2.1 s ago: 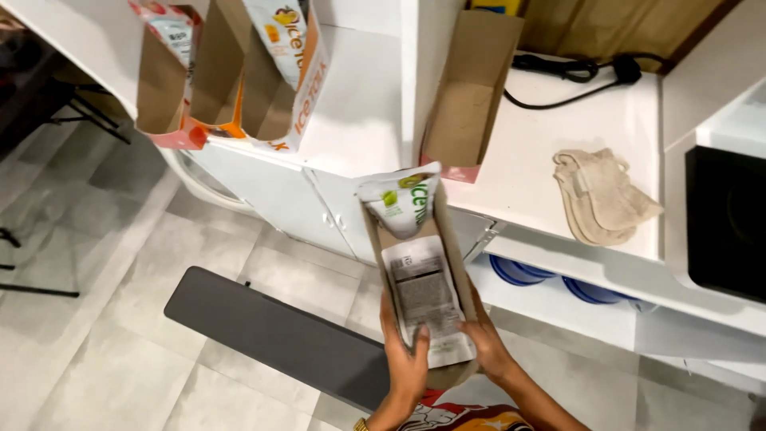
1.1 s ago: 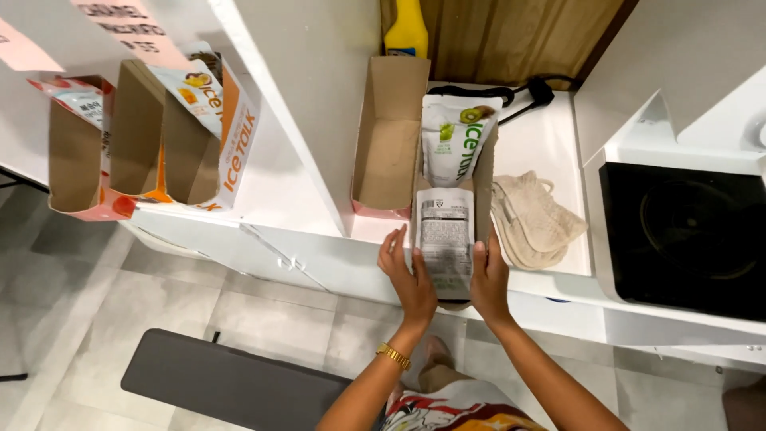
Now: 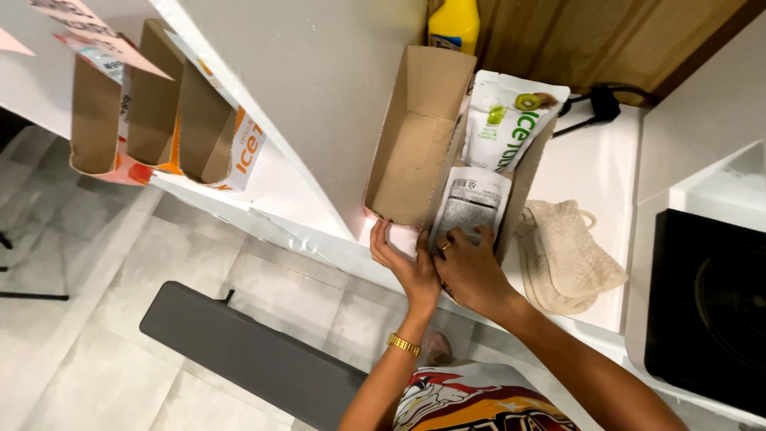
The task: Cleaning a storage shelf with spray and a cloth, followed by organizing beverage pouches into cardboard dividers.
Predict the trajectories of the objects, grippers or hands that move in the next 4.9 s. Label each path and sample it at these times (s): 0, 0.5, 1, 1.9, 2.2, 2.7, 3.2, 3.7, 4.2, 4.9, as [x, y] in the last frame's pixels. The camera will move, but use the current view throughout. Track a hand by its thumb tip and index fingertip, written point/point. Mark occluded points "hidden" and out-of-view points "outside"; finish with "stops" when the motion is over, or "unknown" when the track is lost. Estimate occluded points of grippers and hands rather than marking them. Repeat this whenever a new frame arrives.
kiwi Ice Talk pouch: [472, 210] [473, 207] [490, 147] [491, 145] [484, 145] [503, 132] stops
white and orange Ice Talk box with pouches: [218, 132] [218, 132] [218, 132] [218, 132] [218, 132] [218, 132] [218, 132] [227, 94] [260, 140] [281, 217]
left hand: [427, 226]/[390, 217] [425, 225]/[391, 217] [410, 233]/[394, 213] [413, 227]/[396, 210] [413, 228]/[396, 210] [357, 236]/[333, 222] [280, 201]/[239, 171] [273, 169]/[248, 145] [322, 221]/[322, 208] [279, 273]/[251, 251]
right hand: [453, 274]/[446, 266] [444, 262]/[445, 265] [495, 132]/[494, 126] [484, 99]/[519, 80] [474, 115]/[496, 93] [403, 206]/[414, 190] [323, 257]/[320, 256] [325, 254]/[317, 249] [333, 207]/[332, 205] [340, 264]/[348, 236]

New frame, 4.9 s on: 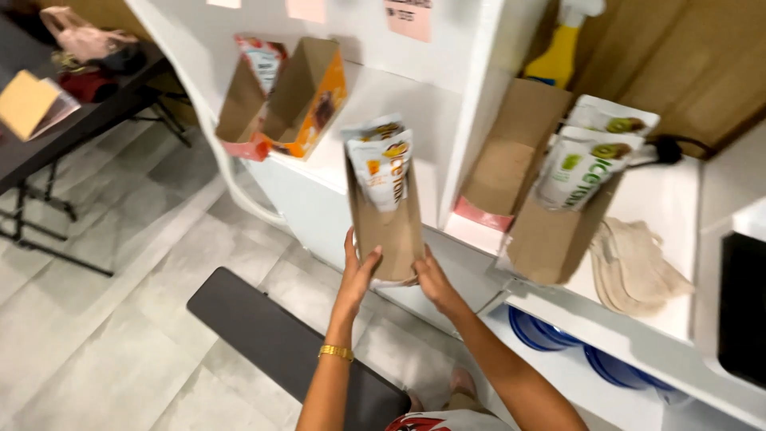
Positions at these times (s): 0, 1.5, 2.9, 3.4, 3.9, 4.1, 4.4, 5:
cardboard box for kiwi pouches: [563, 210] [563, 210] [563, 210] [563, 210] [563, 216] [555, 214] [562, 207] [573, 194]
white and orange Ice Talk box with pouches: [384, 204] [406, 241] [675, 381] [631, 312] [644, 253] [633, 246] [642, 242] [642, 242]
beige cloth: [634, 266] [455, 253] [753, 411] [712, 387] [682, 315] [675, 313] [661, 332] [536, 340]
left hand: [380, 245]/[351, 228] [380, 305]/[379, 264] outside/[625, 376] [606, 365]/[574, 314] [589, 280]/[518, 269] [579, 271]/[510, 266] [587, 263]/[515, 258] [537, 339]/[518, 311]
right hand: [416, 259]/[422, 239] [451, 266]/[454, 246] outside/[741, 413] [702, 392]/[731, 382] [669, 315]/[713, 313] [668, 313]/[706, 312] [650, 330]/[688, 336] [539, 349]/[530, 337]

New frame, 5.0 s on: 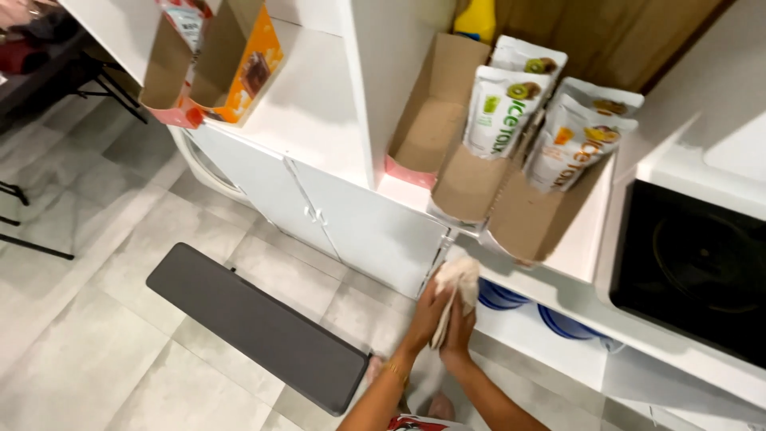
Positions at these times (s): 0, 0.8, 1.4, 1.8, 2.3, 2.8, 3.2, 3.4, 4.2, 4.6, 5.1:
empty orange cardboard box: [237, 62] [237, 62] [237, 62] [241, 72] [253, 130] [320, 217] [456, 200] [480, 176] [449, 29] [446, 31] [452, 41]
beige cloth: [456, 291] [336, 180] [340, 131] stops
left hand: [447, 286]/[437, 265] [335, 176]/[304, 151] [259, 114]/[221, 78] [265, 135]/[263, 125] [278, 195]/[282, 191] [278, 265]/[235, 224] [388, 296]/[371, 242] [402, 277]/[395, 223] [412, 131]/[390, 99] [424, 132]/[403, 102] [429, 135]/[413, 102]
right hand: [456, 298]/[451, 289] [324, 193]/[345, 164] [276, 158]/[270, 135] [269, 160]/[271, 145] [281, 170]/[302, 157] [388, 253]/[377, 237] [472, 271]/[459, 246] [478, 256]/[467, 230] [425, 99]/[466, 63] [431, 111]/[463, 56] [438, 111]/[460, 79]

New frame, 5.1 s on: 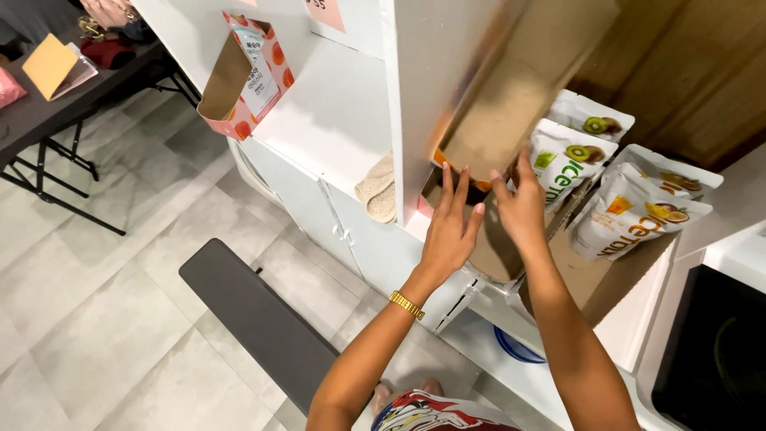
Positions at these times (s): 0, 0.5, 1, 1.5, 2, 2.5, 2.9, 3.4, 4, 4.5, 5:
empty orange cardboard box: [521, 96] [474, 112] stops
pink peach tea box with pouch: [245, 79] [245, 79] [245, 79] [245, 79] [245, 79] [245, 79] [230, 59] [248, 115] [270, 210] [363, 269] [515, 314]
left hand: [480, 206]/[469, 168] [421, 215]/[421, 188] [288, 236]/[289, 243] [230, 223]/[235, 237] [231, 166]/[208, 142] [265, 157]/[247, 121] [240, 130]/[225, 107] [278, 168]/[278, 167] [248, 245]/[214, 222] [324, 332]/[314, 272] [458, 391]/[456, 301]
right hand: [494, 174]/[524, 143] [436, 215]/[441, 194] [318, 225]/[306, 219] [273, 213]/[288, 233] [253, 160]/[250, 158] [255, 147]/[249, 145] [263, 146]/[258, 145] [265, 137]/[292, 138] [303, 242]/[321, 220] [396, 334]/[407, 298] [513, 422]/[541, 367]

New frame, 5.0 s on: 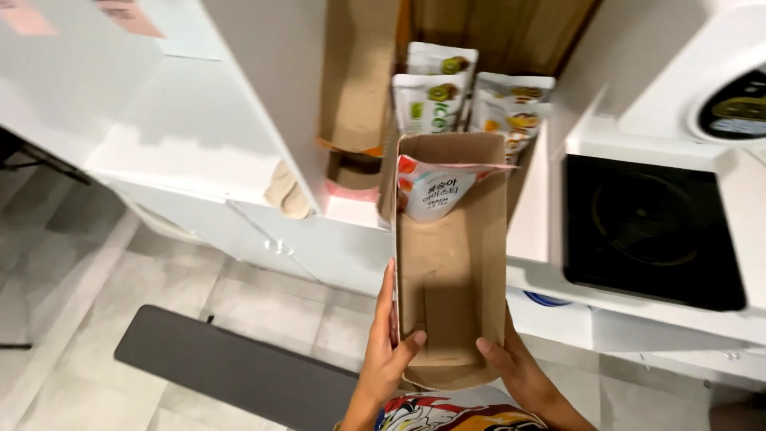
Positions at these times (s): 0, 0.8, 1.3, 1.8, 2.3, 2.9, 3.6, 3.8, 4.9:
pink peach tea box with pouch: [450, 257] [516, 212] [482, 211] [510, 216] [468, 267] [403, 333] [421, 351] [431, 333] [440, 308]
left hand: [424, 339]/[397, 267] [483, 274]/[465, 217] [442, 267]/[438, 222] [457, 264]/[455, 224] [426, 340]/[416, 284] [379, 405]/[373, 350] [400, 396]/[383, 347] [411, 368]/[398, 344] [410, 346]/[406, 319]
right hand: [482, 344]/[489, 291] [537, 299]/[542, 248] [496, 305]/[517, 245] [511, 308]/[535, 248] [482, 374]/[496, 290] [434, 428]/[434, 345] [431, 425]/[445, 357] [442, 394]/[460, 338] [446, 359]/[460, 318]

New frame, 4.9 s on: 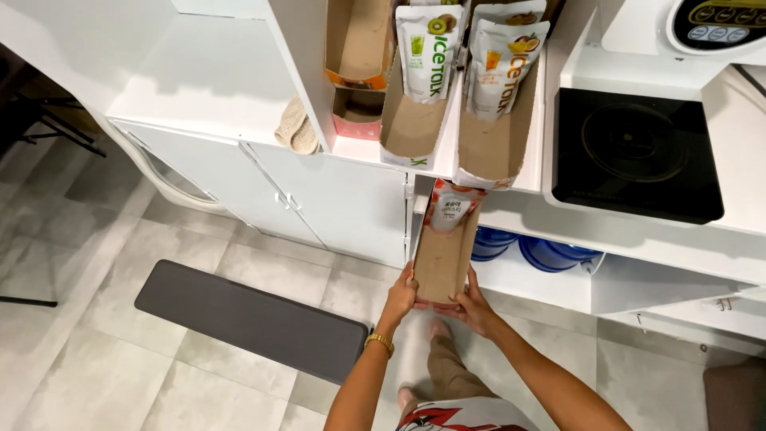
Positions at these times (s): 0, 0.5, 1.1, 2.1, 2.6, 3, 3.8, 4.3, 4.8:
pink peach tea box with pouch: [445, 245] [437, 235] [444, 198] stops
left hand: [417, 284]/[413, 263] [411, 265]/[406, 251] [430, 213]/[432, 211] [345, 282]/[343, 265] [365, 108]/[345, 63] outside outside outside outside
right hand: [451, 296]/[465, 261] [449, 274]/[464, 245] [463, 219]/[463, 212] [385, 271]/[381, 266] [401, 53]/[394, 45] outside outside outside outside

